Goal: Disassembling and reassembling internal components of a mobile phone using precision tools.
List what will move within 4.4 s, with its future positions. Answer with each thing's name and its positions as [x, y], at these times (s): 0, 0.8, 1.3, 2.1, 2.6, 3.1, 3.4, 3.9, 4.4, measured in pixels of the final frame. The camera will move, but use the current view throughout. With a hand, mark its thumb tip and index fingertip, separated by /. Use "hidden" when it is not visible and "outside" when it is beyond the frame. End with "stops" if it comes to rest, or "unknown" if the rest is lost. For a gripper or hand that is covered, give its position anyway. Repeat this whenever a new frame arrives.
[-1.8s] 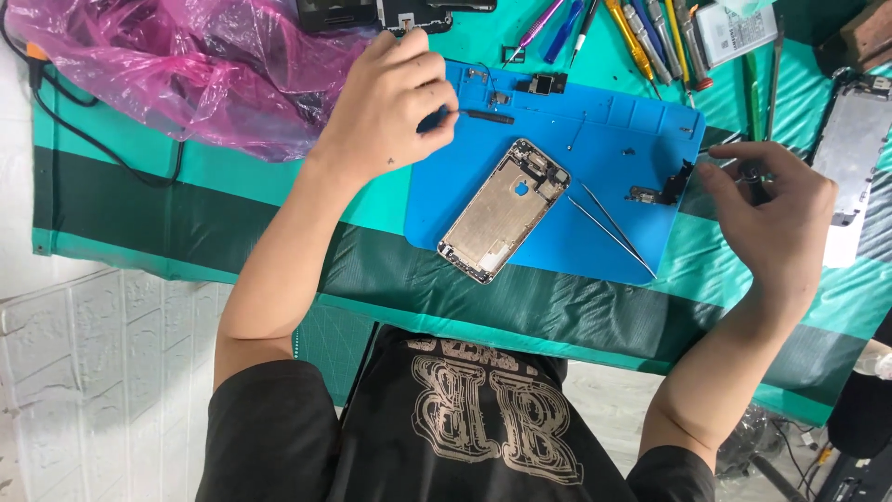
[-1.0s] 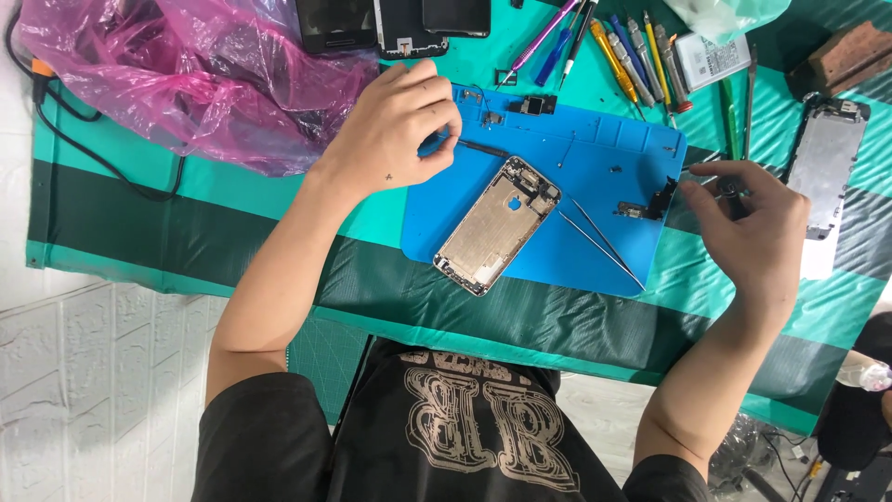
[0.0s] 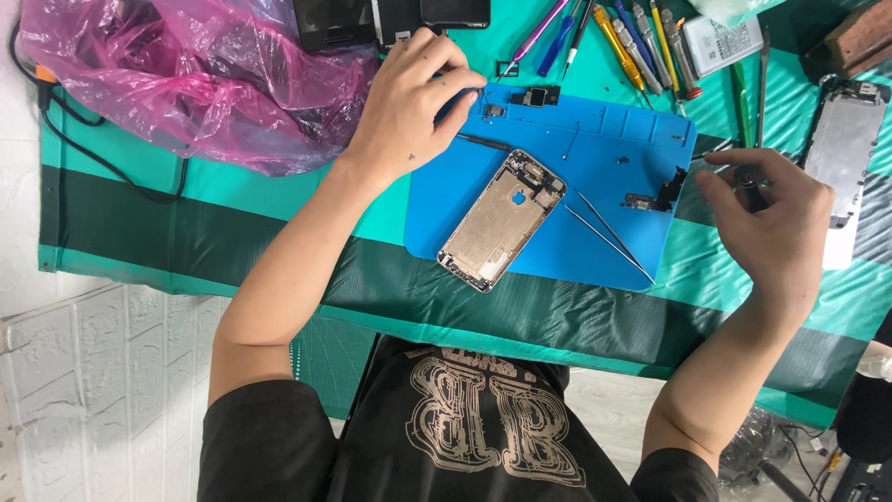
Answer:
black precision screwdriver: [750, 185] [746, 186] [761, 178] [774, 172] stops
left hand: [474, 86]/[478, 82] [461, 87]/[468, 89] [444, 87]/[454, 85] [447, 91]/[463, 79] [448, 96]/[470, 83] [448, 91]/[466, 74] [446, 96]/[473, 71] [446, 94]/[470, 75] [446, 95]/[468, 83]
right hand: [703, 173]/[710, 160] [698, 172]/[707, 161] [783, 150]/[750, 147] [803, 140]/[755, 141] [799, 140]/[751, 141] [792, 141]/[751, 139] [791, 141]/[747, 142] [789, 141]/[750, 139] [779, 144]/[759, 136]

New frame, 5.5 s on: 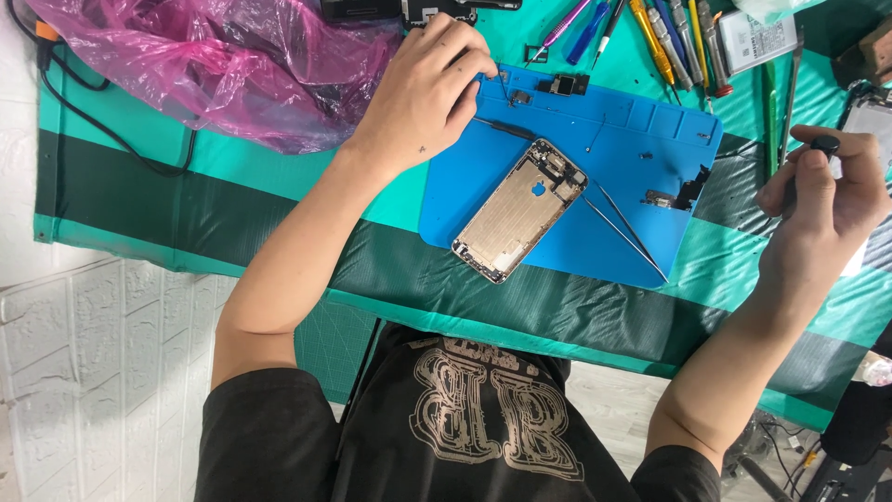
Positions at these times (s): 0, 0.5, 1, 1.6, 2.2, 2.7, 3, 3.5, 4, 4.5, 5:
black precision screwdriver: [804, 174] [803, 175] [812, 178] [811, 179] [815, 169] [805, 169] [802, 169] [810, 171] [806, 172] [804, 168] [783, 141]
small metal bracket: hidden hidden hidden [495, 67] [507, 80] [527, 135] [534, 162] [491, 66] hidden hidden hidden
left hand: [476, 72]/[486, 72] [494, 70]/[484, 71] [491, 56]/[484, 65] [487, 54]/[486, 65] [495, 86]/[502, 86] [521, 142]/[516, 139] [525, 162]/[526, 165] [483, 58]/[485, 60] [488, 73]/[492, 73] [479, 74]/[488, 74] [490, 76]/[495, 68]
right hand: [812, 146]/[796, 142] [813, 146]/[794, 142] [821, 150]/[804, 142] [821, 153]/[808, 148] [812, 154]/[800, 146] [787, 150]/[787, 149] [782, 150]/[783, 149] [787, 152]/[789, 149] [777, 158]/[789, 150] [777, 155]/[786, 151] [747, 133]/[740, 144]

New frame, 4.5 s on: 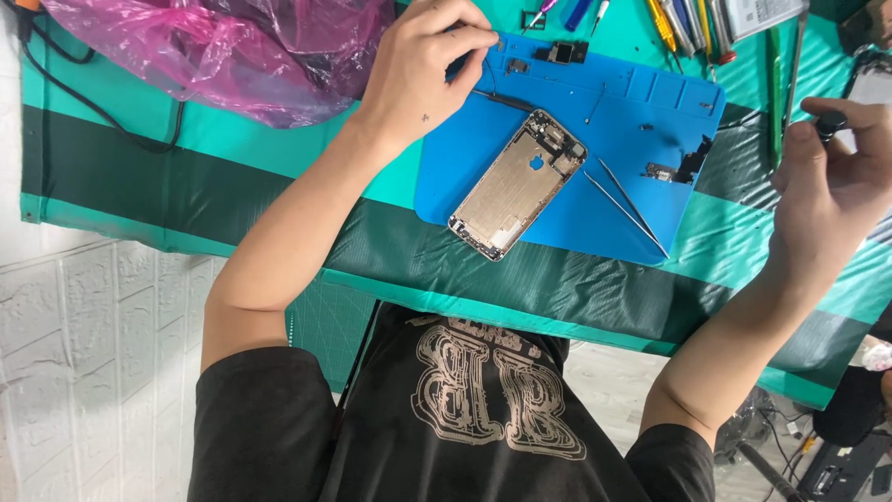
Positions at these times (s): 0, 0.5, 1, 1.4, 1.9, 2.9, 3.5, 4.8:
black precision screwdriver: [825, 132] [807, 100] [624, 10] [608, 20] [602, 22] [677, 126] [673, 136] [669, 148]
left hand: [486, 37]/[495, 37] [497, 39]/[502, 30] [512, 51]/[516, 27] [512, 57]/[523, 28] [510, 58]/[523, 28] [576, 170]/[580, 136] [584, 182]/[592, 156] [580, 163]/[583, 155]
right hand: [797, 119]/[806, 116] [769, 93]/[760, 105] outside/[646, 1] [623, 13]/[627, 10] [613, 15]/[618, 5] [714, 114]/[699, 111] [720, 120]/[700, 120] [710, 135]/[699, 135]

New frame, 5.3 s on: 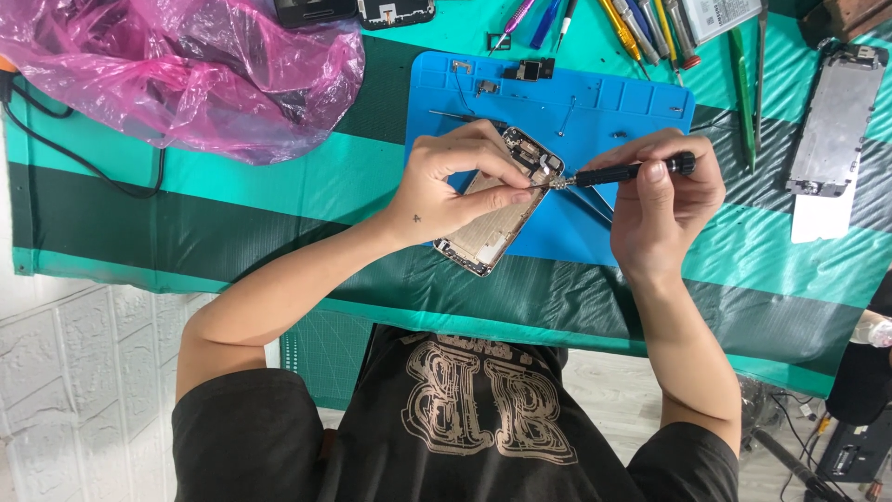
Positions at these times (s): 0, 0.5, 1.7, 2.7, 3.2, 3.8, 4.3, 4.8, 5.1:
black precision screwdriver: [619, 173] [615, 172] [599, 182] [588, 201] [586, 202] [585, 206] [579, 210] stops
left hand: [532, 192]/[529, 186] [529, 190]/[525, 184] [517, 165]/[520, 169] [518, 166]/[511, 157] [515, 164]/[509, 155] stops
right hand: [656, 161]/[650, 162] [651, 162]/[645, 163] [613, 172]/[623, 169] [569, 194]/[565, 176] [569, 192]/[560, 177] [560, 192]/[555, 179] [552, 193]/[542, 178] [553, 196]/[543, 182] [550, 196]/[539, 185]

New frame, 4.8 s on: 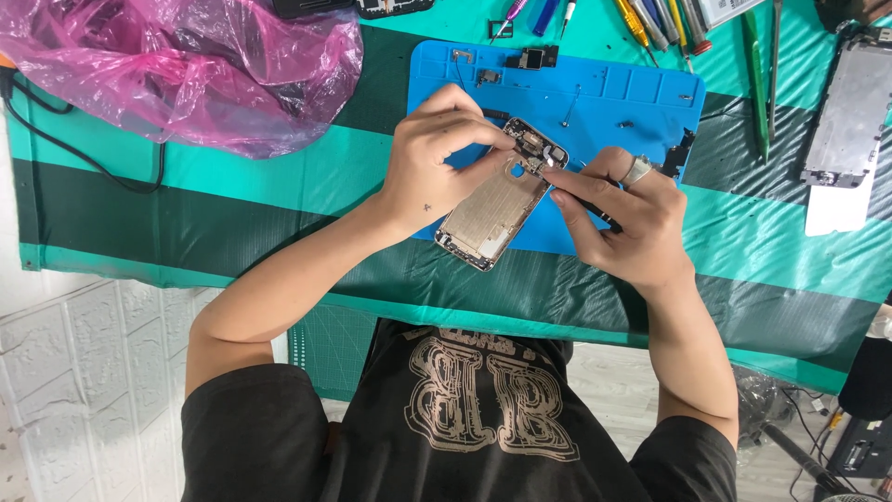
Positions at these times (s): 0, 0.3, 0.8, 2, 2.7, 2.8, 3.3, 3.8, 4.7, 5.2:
black precision screwdriver: [588, 204] [586, 205] [583, 190] [655, 168] [628, 144] [626, 144] [604, 146] [595, 142] [585, 143] [581, 141]
open phone rear housing: [500, 195] [500, 195] [500, 195] [500, 207] [507, 212] stops
left hand: [514, 148]/[508, 144] [516, 151]/[509, 145] [517, 150]/[511, 143] [520, 178]/[529, 131] [521, 179]/[528, 136] [522, 179]/[527, 137] [522, 180]/[536, 150] [518, 178]/[535, 151] [526, 175]/[538, 151] [527, 176]/[534, 152]
right hand: [559, 188]/[549, 173] [556, 189]/[545, 176] [549, 183]/[557, 167] [617, 158]/[642, 163] [595, 145]/[626, 135] [591, 149]/[641, 148] [575, 148]/[629, 126] [566, 145]/[614, 121] [561, 147]/[601, 124] [599, 137]/[599, 114]

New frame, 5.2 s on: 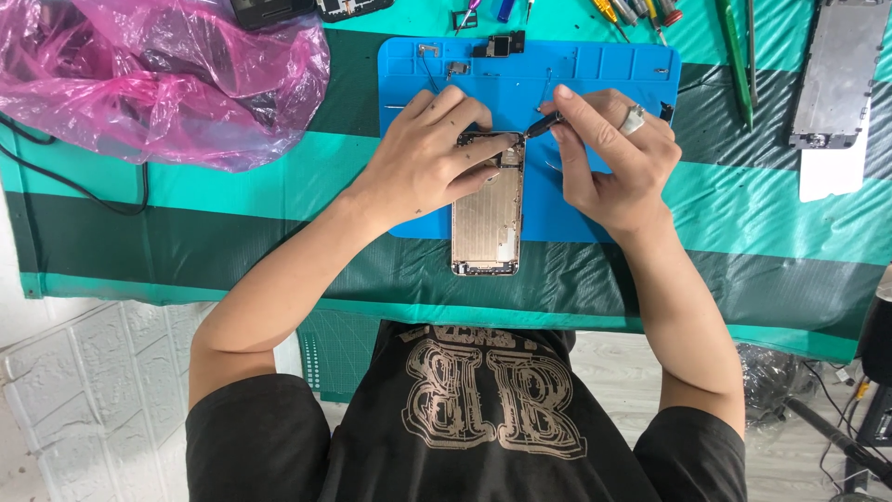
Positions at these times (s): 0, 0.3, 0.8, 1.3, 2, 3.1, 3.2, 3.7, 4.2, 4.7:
black precision screwdriver: [544, 124] [534, 130] [521, 134] [530, 132] [527, 134] [533, 133] [534, 132] [568, 106] [605, 78] outside
left hand: [501, 165]/[505, 141] [500, 166]/[505, 139] [498, 165]/[506, 138] [500, 165]/[506, 138] [497, 166]/[509, 139] [494, 161]/[503, 149] [496, 162]/[502, 150] [495, 162]/[494, 154] [492, 169]/[505, 144] [406, 55]/[404, 58]
right hand: [562, 119]/[557, 95] [548, 128]/[537, 105] [549, 128]/[516, 127] [548, 124]/[528, 113] [527, 126]/[527, 120] [530, 127]/[536, 116] [527, 127]/[539, 115] [508, 137]/[526, 133] [617, 51]/[665, 27] outside

